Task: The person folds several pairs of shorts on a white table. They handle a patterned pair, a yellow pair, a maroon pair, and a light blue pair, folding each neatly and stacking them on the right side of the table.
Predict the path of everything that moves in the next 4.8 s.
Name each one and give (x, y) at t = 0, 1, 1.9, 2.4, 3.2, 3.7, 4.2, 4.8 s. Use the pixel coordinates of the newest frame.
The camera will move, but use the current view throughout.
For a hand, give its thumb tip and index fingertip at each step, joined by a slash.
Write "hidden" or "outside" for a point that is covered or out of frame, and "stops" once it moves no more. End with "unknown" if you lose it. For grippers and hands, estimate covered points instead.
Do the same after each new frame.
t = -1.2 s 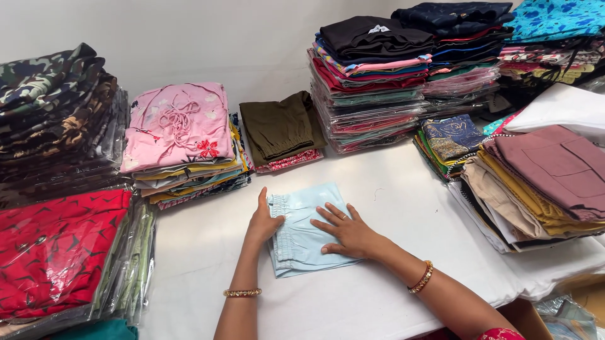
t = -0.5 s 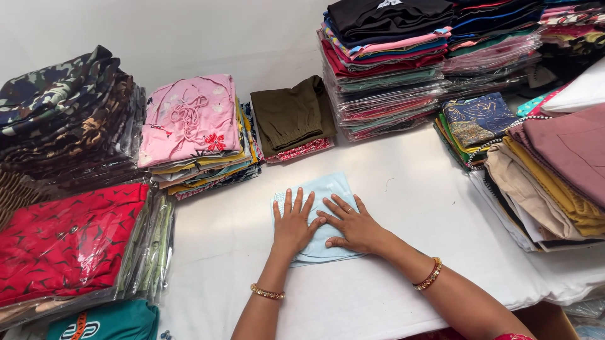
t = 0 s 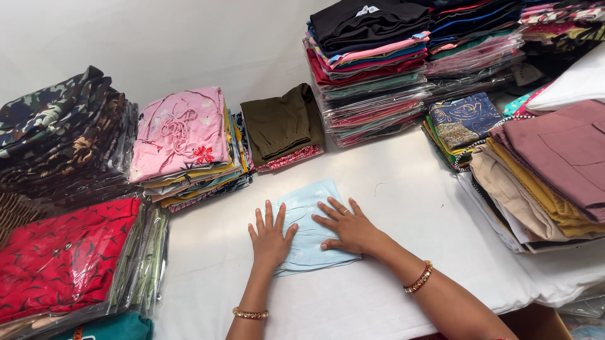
light blue folded shorts: (313, 228) (313, 227) (312, 221) (291, 184) (310, 220) (309, 219) stops
left hand: (298, 227)/(284, 206) (283, 226)/(266, 202) (283, 224)/(286, 203) (288, 212)/(266, 190) (312, 213)/(304, 192) (313, 213)/(303, 192) (308, 213)/(302, 194) (284, 267)/(298, 229)
right hand: (320, 250)/(313, 217) (383, 185)/(381, 184) (456, 306)/(451, 288) (360, 256)/(351, 236) (314, 220)/(311, 192) (318, 224)/(314, 187) (321, 212)/(318, 187) (346, 220)/(334, 208)

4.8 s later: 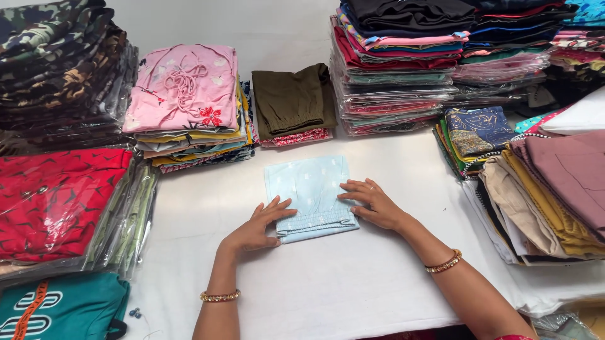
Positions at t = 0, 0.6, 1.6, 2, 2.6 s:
left hand: (279, 247)/(299, 211) (283, 220)/(283, 214) (295, 223)/(288, 222) (332, 212)/(323, 177) (312, 220)/(300, 179)
right hand: (351, 209)/(339, 196) (354, 231)/(334, 215) (347, 224)/(348, 218) (314, 210)/(312, 182) (325, 194)/(324, 169)

